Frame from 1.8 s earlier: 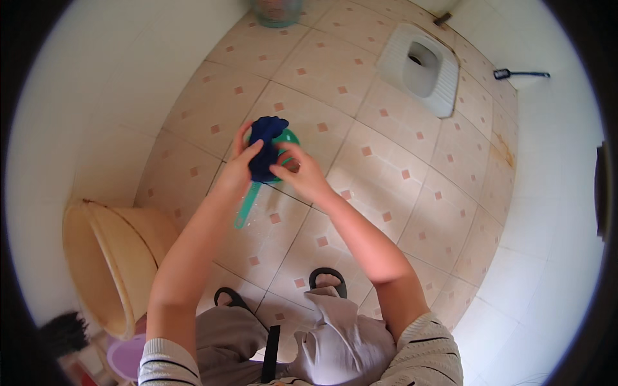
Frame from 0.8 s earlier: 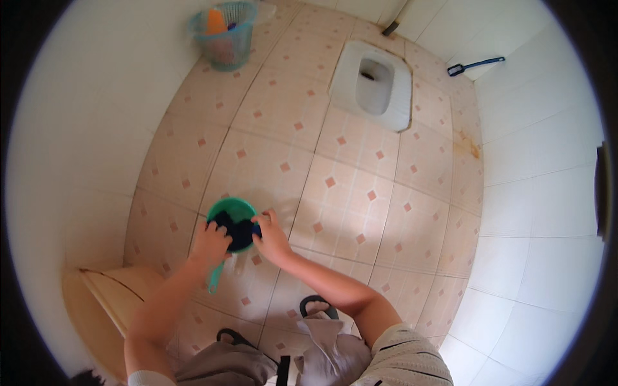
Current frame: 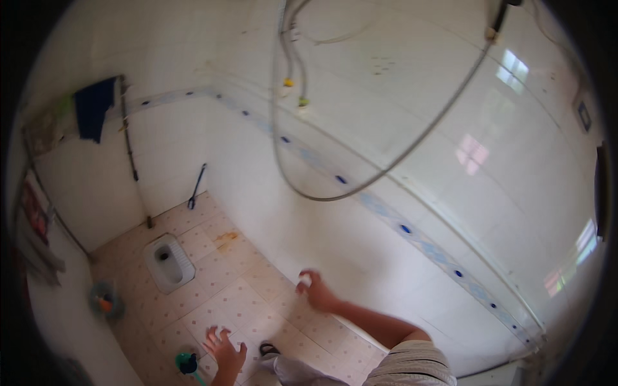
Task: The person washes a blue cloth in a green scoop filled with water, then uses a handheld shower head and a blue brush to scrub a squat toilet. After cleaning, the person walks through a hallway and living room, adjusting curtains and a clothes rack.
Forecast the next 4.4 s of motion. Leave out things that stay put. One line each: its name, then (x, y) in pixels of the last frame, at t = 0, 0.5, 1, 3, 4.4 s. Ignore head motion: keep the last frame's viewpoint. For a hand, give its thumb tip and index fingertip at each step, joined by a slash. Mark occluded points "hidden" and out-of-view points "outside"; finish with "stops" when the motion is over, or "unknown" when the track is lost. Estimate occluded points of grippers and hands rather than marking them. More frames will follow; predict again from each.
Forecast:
black handheld shower head with hose: (502, 14) (502, 14) hidden (168, 295) (182, 312)
left hand: (239, 345)/(224, 331) (349, 229)/(343, 199) (360, 152)/(350, 126) (184, 283)/(178, 288) (195, 306)/(187, 310)
right hand: (306, 291)/(301, 286) (497, 41)/(504, 33) unknown

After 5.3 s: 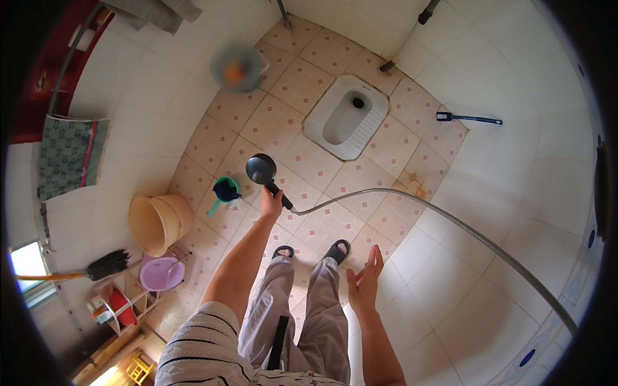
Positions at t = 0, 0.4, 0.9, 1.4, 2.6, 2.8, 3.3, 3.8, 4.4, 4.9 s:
black handheld shower head with hose: (266, 177) (270, 170) (285, 124) (328, 121) (341, 115) (335, 110) (331, 110) (328, 112) (306, 124) (294, 148)
blue long-handled brush: (467, 118) (467, 118) (467, 118) (467, 118) (467, 118) (467, 118) (460, 115) (427, 126) (344, 96) (321, 128)
left hand: (281, 190)/(270, 183) (287, 183)/(275, 176) (300, 142)/(289, 136) (337, 141)/(327, 132) (348, 127)/(344, 120) (341, 124)/(339, 117) (337, 122)/(336, 117) (335, 125)/(332, 118) (315, 133)/(312, 129) (303, 154)/(300, 151)
right hand: (350, 269)/(375, 247) (356, 269)/(380, 248) (369, 272)/(391, 251) (388, 269)/(409, 248) (459, 149)/(463, 137) (459, 141)/(463, 129) (462, 131)/(466, 118) (429, 136)/(432, 133) (343, 98)/(344, 97) (320, 136)/(324, 136)

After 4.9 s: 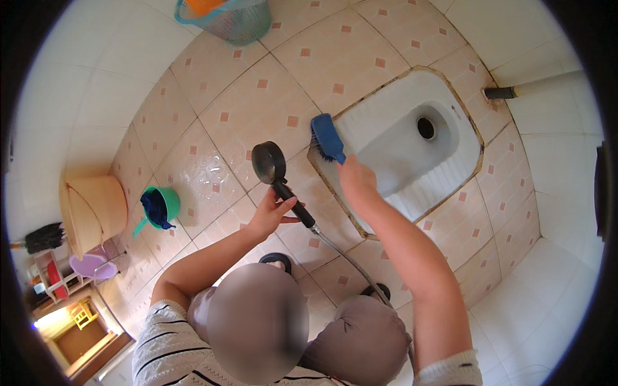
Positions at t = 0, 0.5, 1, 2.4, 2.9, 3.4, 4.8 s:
black handheld shower head with hose: (278, 181) (285, 204) (281, 189) (293, 164) (302, 186) (343, 213) (290, 152)
blue long-handled brush: (350, 172) (386, 253) (381, 245) (408, 137) (339, 197) (458, 208) (353, 167)
left hand: (293, 200)/(290, 191) (298, 222)/(296, 212) (296, 210)/(293, 200) (305, 187)/(304, 175) (313, 210)/(312, 195) (345, 238)/(347, 227) (301, 176)/(301, 163)
right hand: (340, 170)/(349, 172) (378, 251)/(387, 248) (373, 244)/(384, 242) (405, 109)/(410, 113) (334, 195)/(340, 195) (452, 197)/(459, 200) (345, 169)/(358, 170)

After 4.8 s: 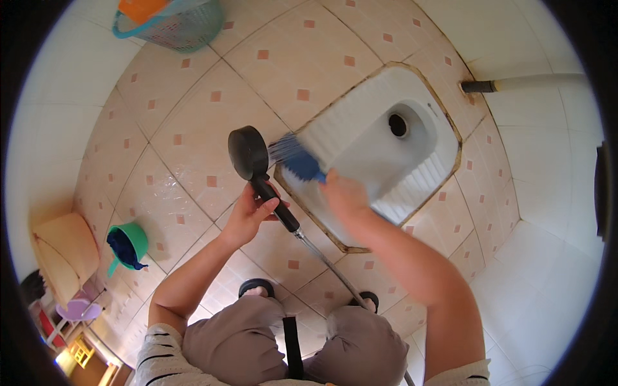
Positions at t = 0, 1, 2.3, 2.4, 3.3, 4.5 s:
black handheld shower head with hose: (258, 175) (336, 190) (293, 207) (292, 208) (286, 204) (278, 221)
blue long-handled brush: (331, 184) (477, 146) (451, 147) (446, 152) (367, 196) (402, 179)
left hand: (274, 202)/(272, 185) (343, 224)/(344, 204) (305, 234)/(303, 220) (304, 236)/(302, 222) (299, 229)/(293, 212) (292, 245)/(288, 227)
right hand: (320, 183)/(334, 182) (453, 135)/(445, 119) (422, 144)/(423, 143) (419, 149)/(418, 146) (362, 187)/(362, 187) (358, 184)/(362, 184)

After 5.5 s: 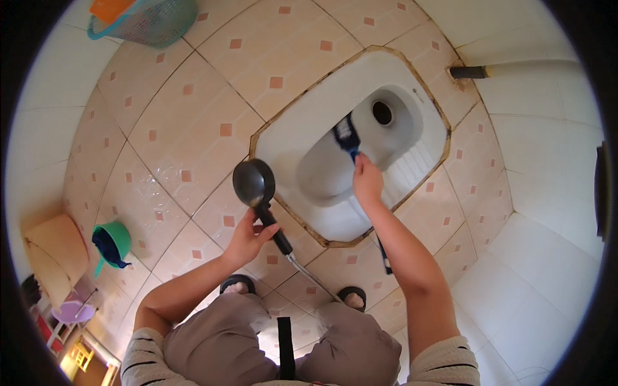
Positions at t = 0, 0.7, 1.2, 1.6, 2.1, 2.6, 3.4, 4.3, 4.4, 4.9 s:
black handheld shower head with hose: (260, 202) (263, 214) (252, 223) (248, 217) (244, 221) (253, 189) (305, 182) (228, 212) (225, 212) (237, 169)
blue long-handled brush: (364, 183) (367, 205) (415, 120) (354, 198) (352, 264) (337, 148) (453, 179) (311, 220) (322, 234) (316, 173)
left hand: (274, 227)/(268, 209) (277, 239)/(272, 221) (268, 248)/(262, 231) (264, 240)/(258, 223) (260, 242)/(255, 227) (272, 212)/(268, 195) (319, 212)/(316, 194) (246, 233)/(242, 220) (244, 232)/(240, 220) (259, 190)/(255, 176)
right hand: (359, 158)/(357, 154) (340, 195)/(337, 188) (393, 148)/(392, 144) (340, 190)/(342, 188) (340, 257)/(329, 236) (337, 150)/(320, 122) (448, 153)/(444, 132) (295, 207)/(281, 182) (315, 229)/(297, 205) (315, 172)/(297, 143)

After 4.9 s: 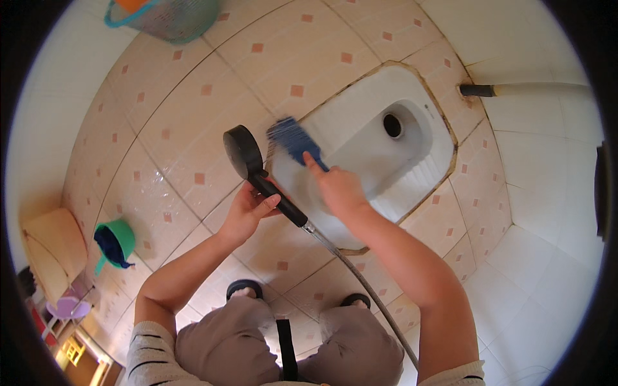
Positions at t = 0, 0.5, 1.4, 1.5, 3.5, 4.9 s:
black handheld shower head with hose: (256, 175) (329, 161) (435, 233) (442, 231) (358, 217) (329, 203)
blue long-handled brush: (331, 182) (437, 145) (436, 265) (430, 264) (441, 207) (430, 230)
left hand: (278, 197)/(273, 182) (342, 195)/(341, 178) (424, 260)/(430, 244) (430, 259)/(437, 243) (364, 244)/(357, 229) (358, 212)/(349, 202)
right hand: (330, 181)/(314, 152) (436, 136)/(435, 114) (445, 244)/(452, 234) (442, 245)/(449, 235) (434, 199)/(436, 191) (433, 229)/(434, 221)

